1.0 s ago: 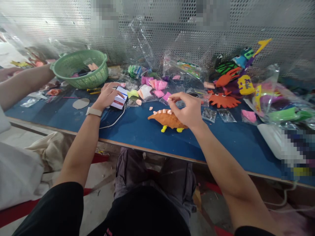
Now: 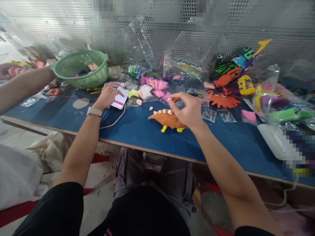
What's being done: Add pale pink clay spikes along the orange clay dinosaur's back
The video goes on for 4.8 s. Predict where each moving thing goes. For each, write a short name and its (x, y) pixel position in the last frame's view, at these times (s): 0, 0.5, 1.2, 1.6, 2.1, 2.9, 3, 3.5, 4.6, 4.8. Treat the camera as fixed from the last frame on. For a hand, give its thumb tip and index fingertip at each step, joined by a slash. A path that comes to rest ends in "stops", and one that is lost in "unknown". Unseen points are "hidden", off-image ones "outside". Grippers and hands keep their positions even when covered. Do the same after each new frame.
pale pink clay spike: (169, 100) (170, 99) (169, 100) (169, 99) (167, 100) (177, 93) (180, 89) (178, 90) stops
left hand: (116, 90)/(123, 97) (117, 93)/(118, 87) (115, 87)/(119, 87) (118, 90)/(119, 87) (131, 100)/(123, 86) (165, 90)/(169, 84) (172, 90)/(177, 85) (177, 95)/(174, 93) stops
right hand: (170, 100)/(168, 100) (170, 100)/(168, 100) (170, 101)/(168, 101) (170, 101)/(168, 100) (168, 101)/(166, 101) (175, 92)/(176, 93) (178, 91)/(179, 91) (179, 91)/(178, 90) (175, 92)/(176, 92) (175, 93)/(175, 91)

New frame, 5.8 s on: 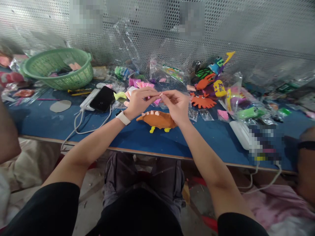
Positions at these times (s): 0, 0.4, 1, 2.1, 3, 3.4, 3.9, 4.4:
left hand: (160, 96)/(162, 95) (160, 96)/(161, 94) (153, 99)/(159, 95) (152, 95)/(156, 94) (158, 100)/(160, 97) (157, 98)/(162, 93) stops

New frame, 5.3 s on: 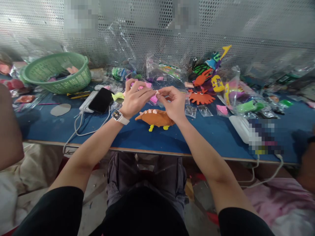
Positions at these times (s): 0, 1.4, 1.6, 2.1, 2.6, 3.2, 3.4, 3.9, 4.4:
pale pink clay spike: (157, 92) (157, 93) (157, 93) (157, 93) (157, 92) (156, 93) (157, 94) (165, 99) (163, 107)
left hand: (152, 94)/(155, 92) (153, 95)/(156, 93) (153, 95)/(156, 94) (152, 94)/(155, 93) (155, 97)/(155, 93) (154, 95)/(154, 94) (155, 95)/(155, 94) (147, 97)/(151, 96) (145, 93)/(151, 95)
right hand: (155, 95)/(158, 93) (156, 95)/(157, 94) (156, 93)/(157, 94) (157, 93)/(156, 93) (157, 93)/(157, 92) (156, 95)/(156, 92) (155, 96)/(154, 92) (162, 99)/(165, 99) (161, 108)/(162, 106)

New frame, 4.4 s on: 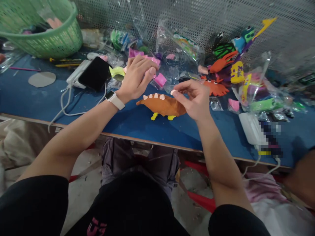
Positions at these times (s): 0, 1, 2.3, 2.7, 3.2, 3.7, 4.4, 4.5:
pale pink clay spike: (173, 92) (167, 98) stops
left hand: (155, 70)/(160, 75) (160, 99)/(162, 97) (165, 98)/(161, 99) (165, 97)/(162, 99) (164, 98)/(161, 98) (161, 112)/(170, 89) (158, 120)/(180, 85) (158, 120)/(181, 84)
right hand: (171, 93)/(173, 90) (164, 98)/(167, 98) (166, 100)/(168, 100) (166, 99)/(168, 100) (165, 99)/(167, 99) (163, 101)/(166, 97) (169, 122)/(166, 89) (169, 122)/(166, 89)

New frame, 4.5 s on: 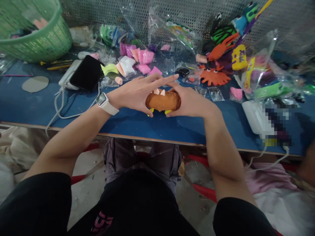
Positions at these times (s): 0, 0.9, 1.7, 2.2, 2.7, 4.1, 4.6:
orange clay dinosaur: (162, 102) (162, 100) (161, 102) (157, 104) (162, 102) (173, 99) (171, 97)
pale pink clay spike: (163, 92) (165, 91) (159, 92) (153, 92) (149, 91) (158, 98) (156, 97)
left hand: (155, 116)/(175, 76) (153, 112)/(174, 80) (151, 107)/(164, 86) (146, 106)/(162, 85) (153, 102)/(166, 87) (159, 95)/(173, 77) (160, 93)/(170, 80)
right hand: (167, 117)/(161, 82) (165, 115)/(161, 85) (174, 92)/(165, 88) (169, 109)/(164, 97) (173, 102)/(170, 92) (173, 90)/(174, 92) (175, 83)/(175, 88)

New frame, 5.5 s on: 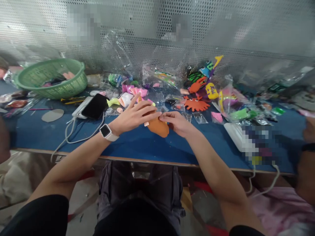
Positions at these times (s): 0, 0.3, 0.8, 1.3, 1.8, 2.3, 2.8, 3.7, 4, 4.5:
orange clay dinosaur: (157, 126) (156, 127) (159, 125) (158, 125) (159, 123) (159, 123) (159, 123) (153, 122) stops
pale pink clay spike: (147, 124) (146, 125) (149, 125) (148, 125) (150, 124) (151, 124) (150, 124) (154, 118) (152, 115) (152, 116)
left hand: (146, 116)/(162, 114) (145, 116)/(160, 115) (146, 117)/(159, 112) (145, 116)/(161, 112) (144, 115)/(160, 110) (144, 114)/(161, 110) (145, 115)/(160, 109) (145, 127)/(150, 110) (144, 127)/(149, 111) (143, 129)/(152, 104)
right hand: (157, 118)/(160, 120) (156, 120)/(158, 122) (159, 117)/(156, 119) (159, 117)/(157, 120) (159, 114)/(159, 117) (157, 113)/(160, 118) (160, 111)/(160, 117) (157, 115)/(157, 117) (154, 133)/(154, 113) (155, 132)/(154, 115)

